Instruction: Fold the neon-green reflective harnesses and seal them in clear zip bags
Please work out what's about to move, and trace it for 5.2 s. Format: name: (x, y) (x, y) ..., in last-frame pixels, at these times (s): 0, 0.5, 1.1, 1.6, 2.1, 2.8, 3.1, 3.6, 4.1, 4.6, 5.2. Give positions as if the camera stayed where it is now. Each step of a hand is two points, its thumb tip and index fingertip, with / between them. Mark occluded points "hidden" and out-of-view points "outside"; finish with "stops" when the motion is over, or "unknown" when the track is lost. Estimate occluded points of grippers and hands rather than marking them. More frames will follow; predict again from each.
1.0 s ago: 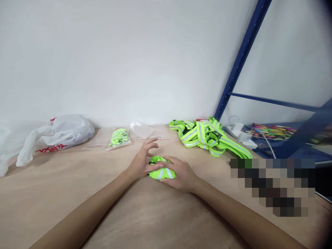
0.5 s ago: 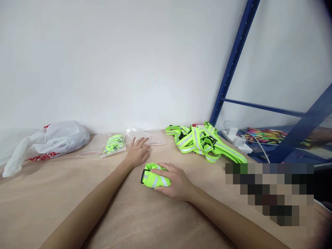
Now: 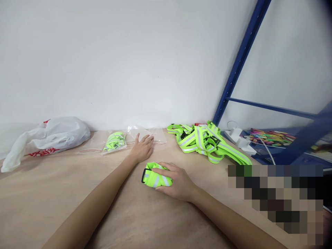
folded neon-green reflective harness: (157, 176) (157, 177) (155, 179) (173, 173) (174, 170) (164, 187) (162, 194) (163, 186) (162, 184) (163, 182) (163, 185)
clear zip bag: (149, 139) (150, 138) (130, 138) (142, 177) (143, 175) (128, 187) (130, 194) (116, 191) (109, 193) (111, 190) (120, 192)
left hand: (152, 148)/(156, 142) (154, 148)/(156, 142) (137, 140)/(135, 141) (132, 198)/(146, 162) (150, 195)/(160, 160) (138, 207)/(147, 168) (144, 222)/(154, 175) (136, 195)/(140, 170) (137, 180)/(141, 182) (106, 153)/(104, 159) (135, 220)/(141, 173)
right hand: (157, 189)/(152, 169) (157, 190)/(152, 169) (157, 194)/(151, 173) (172, 182)/(165, 165) (174, 179)/(168, 163) (165, 200)/(156, 176) (163, 214)/(151, 186) (165, 197)/(155, 178) (163, 194)/(154, 179) (164, 191)/(156, 176) (164, 195)/(155, 179)

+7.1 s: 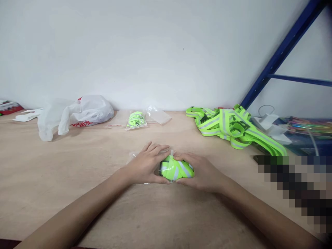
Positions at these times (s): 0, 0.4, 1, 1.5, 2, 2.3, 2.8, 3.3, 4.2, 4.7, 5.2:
folded neon-green reflective harness: (176, 169) (175, 172) (174, 166) (172, 167) (170, 165) (171, 164) (169, 162) (171, 166) (173, 181) (168, 187) (164, 191)
clear zip bag: (155, 167) (153, 169) (152, 165) (152, 165) (153, 164) (153, 164) (157, 160) (159, 165) (171, 181) (167, 186) (166, 189)
left hand: (171, 186)/(176, 154) (174, 191)/(179, 156) (172, 178)/(175, 156) (169, 188)/(175, 154) (172, 181)/(176, 150) (172, 184)/(176, 150) (171, 172)/(175, 151) (172, 175)/(181, 152) (172, 150)/(181, 155) stops
right hand: (178, 180)/(172, 161) (177, 183)/(168, 163) (175, 176)/(175, 159) (179, 177)/(171, 157) (172, 174)/(173, 154) (172, 168)/(176, 154) (177, 164)/(174, 153) (176, 167)/(178, 159) (189, 156)/(180, 153) (187, 164)/(175, 159) (183, 170)/(172, 168)

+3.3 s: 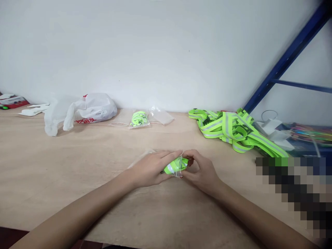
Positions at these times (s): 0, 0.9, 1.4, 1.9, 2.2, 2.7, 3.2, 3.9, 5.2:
folded neon-green reflective harness: (174, 165) (176, 180) (171, 186) (167, 189) (167, 187) (171, 177) (177, 176) (179, 178) (180, 188)
clear zip bag: (162, 164) (172, 178) (169, 183) (167, 186) (167, 184) (169, 174) (175, 172) (177, 176) (180, 184)
left hand: (174, 174)/(185, 153) (176, 150)/(184, 155) (177, 151)/(184, 157) (175, 151)/(180, 157) (175, 149)/(180, 151) (168, 140)/(170, 148) (169, 142)/(172, 149) (169, 143)/(172, 150) (178, 156)/(170, 160)
right hand: (179, 167)/(181, 159) (193, 156)/(183, 153) (190, 163)/(178, 158) (187, 170)/(175, 167) (187, 162)/(176, 158) (188, 150)/(188, 157) (191, 147)/(191, 153) (190, 147)/(193, 155) (183, 154)/(187, 162)

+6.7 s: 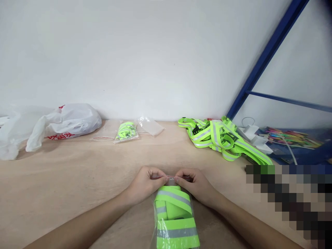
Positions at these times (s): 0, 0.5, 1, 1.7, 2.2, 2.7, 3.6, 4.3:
folded neon-green reflective harness: (175, 219) (176, 221) (178, 223) (177, 215) (179, 211) (178, 209) (175, 217) (178, 222)
clear zip bag: (175, 214) (175, 216) (177, 218) (175, 211) (177, 207) (175, 206) (173, 213) (176, 217)
left hand: (170, 179)/(169, 184) (173, 181)/(170, 184) (174, 182)/(170, 185) (170, 173)/(162, 179) (164, 167)/(159, 172) (162, 163)/(166, 167) (161, 163)/(166, 163) (163, 166)/(169, 177)
right hand: (173, 178)/(176, 186) (172, 180)/(174, 186) (171, 182)/(173, 187) (177, 172)/(180, 180) (181, 166)/(185, 176) (183, 165)/(184, 177) (179, 175)/(177, 179) (179, 177)/(172, 178)

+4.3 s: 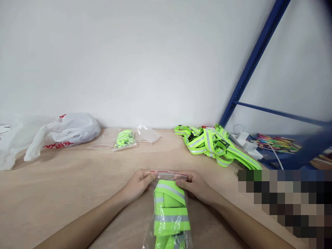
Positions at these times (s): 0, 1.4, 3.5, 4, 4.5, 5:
folded neon-green reflective harness: (171, 213) (167, 141) (167, 133) stops
clear zip bag: (170, 210) (166, 143) (168, 135) stops
loose neon-green reflective harness: (204, 140) (204, 140) (219, 95) (194, 181) (166, 174) (157, 180)
left hand: (160, 172)/(166, 183) (160, 183)/(168, 182) (162, 182)/(167, 178) unknown
right hand: (175, 182)/(169, 184) (173, 150)/(172, 145) (265, 39)/(265, 28) outside (218, 68)/(213, 67) (200, 151)/(199, 151)

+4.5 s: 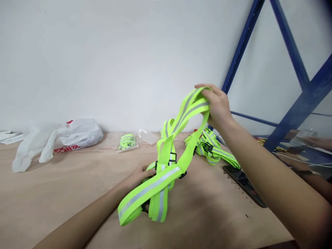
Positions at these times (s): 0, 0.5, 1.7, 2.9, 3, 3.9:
loose neon-green reflective harness: (167, 159) (159, 169) (154, 172) (155, 169) (155, 166) (156, 165)
left hand: (154, 167)/(155, 168) (125, 152)/(122, 151) (147, 183)/(139, 188) (126, 171)/(137, 169) (119, 163)/(127, 159) (116, 149)/(113, 148)
right hand: (197, 91)/(195, 90) (191, 148)/(190, 148) (173, 176)/(170, 180) (183, 159)/(183, 164) (188, 153)/(188, 159) unknown

